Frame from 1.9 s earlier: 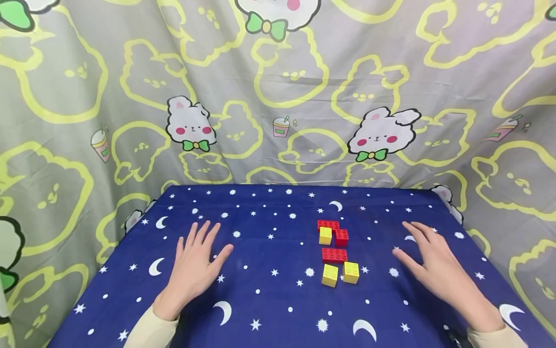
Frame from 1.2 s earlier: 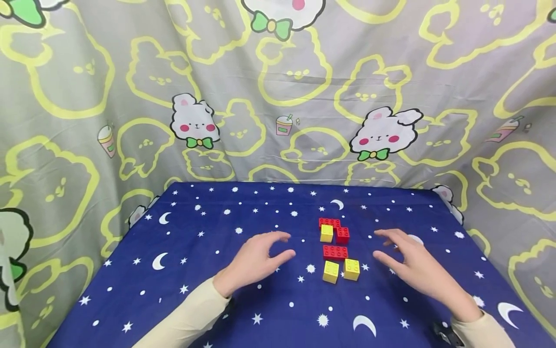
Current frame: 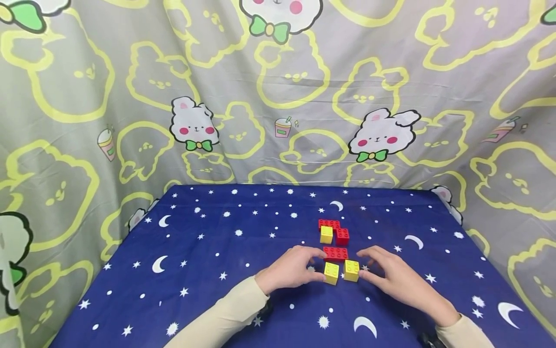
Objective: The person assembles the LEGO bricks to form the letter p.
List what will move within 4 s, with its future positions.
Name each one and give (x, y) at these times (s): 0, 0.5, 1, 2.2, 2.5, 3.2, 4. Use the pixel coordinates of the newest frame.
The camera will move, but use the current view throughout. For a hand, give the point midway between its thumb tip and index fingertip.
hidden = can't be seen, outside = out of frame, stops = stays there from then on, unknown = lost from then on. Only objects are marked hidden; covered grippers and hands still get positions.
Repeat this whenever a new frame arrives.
yellow square brick: (331, 274) (331, 274) (331, 274) (311, 271) (310, 272) stops
yellow square brick: (351, 271) (351, 271) (350, 271) (335, 265) (331, 263) (317, 256) (310, 261)
left hand: (328, 271) (328, 271) (335, 276) (311, 273) (309, 273) stops
right hand: (359, 267) (355, 268) (350, 271) (335, 267) (331, 264) (317, 259) (310, 264)

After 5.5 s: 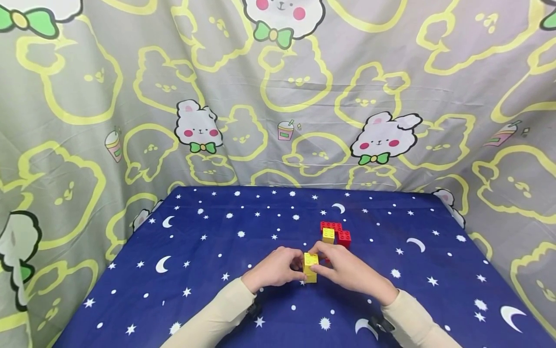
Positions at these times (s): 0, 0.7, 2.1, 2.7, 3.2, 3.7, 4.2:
right hand: (310, 267) (309, 266) (310, 268) (309, 268) (322, 254) (337, 244) (339, 249)

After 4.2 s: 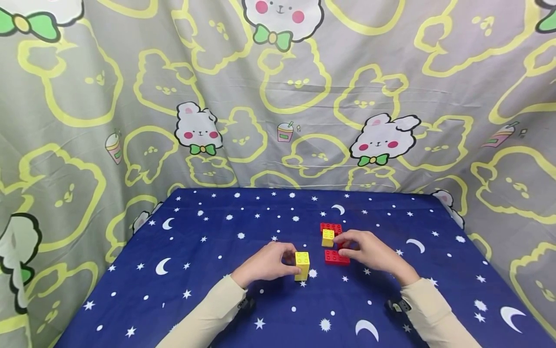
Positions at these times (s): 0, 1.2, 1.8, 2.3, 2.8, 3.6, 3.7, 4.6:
long red brick: (336, 257) (336, 259) (334, 256) (336, 248) (330, 246) (320, 246) (319, 246) (311, 254)
right hand: (339, 250) (339, 264) (338, 258) (339, 250) (333, 248) (322, 250) (320, 250) (313, 257)

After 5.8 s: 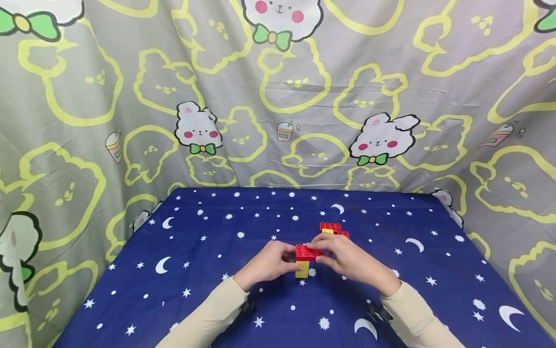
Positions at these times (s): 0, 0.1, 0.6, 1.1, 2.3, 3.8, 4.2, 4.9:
left hand: (303, 267) (303, 267) (303, 254) stops
right hand: (310, 256) (310, 256) (309, 256) (307, 255) (308, 255) (342, 229) (347, 231) (347, 239)

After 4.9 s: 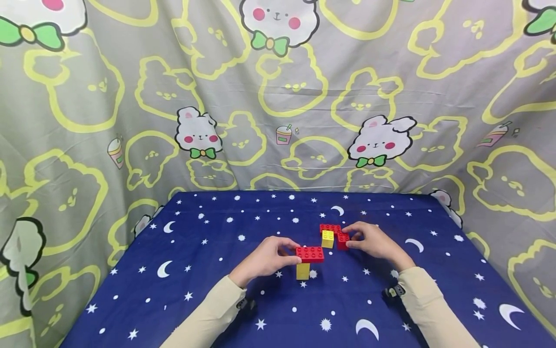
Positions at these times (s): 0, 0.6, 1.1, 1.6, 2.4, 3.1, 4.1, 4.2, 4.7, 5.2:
red square brick: (343, 241) (344, 241) (345, 234) (341, 231) (331, 231) (318, 237) (306, 245) stops
right hand: (346, 240) (347, 240) (347, 234) (345, 231) (334, 232) (320, 240) (307, 248) stops

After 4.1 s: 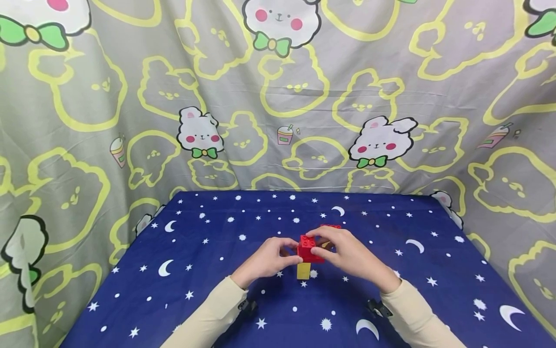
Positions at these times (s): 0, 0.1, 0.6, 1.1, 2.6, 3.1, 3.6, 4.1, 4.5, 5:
right hand: (308, 247) (308, 248) (306, 247) (305, 246) (305, 249) (306, 245) (320, 227) (328, 223) (331, 226) (332, 233)

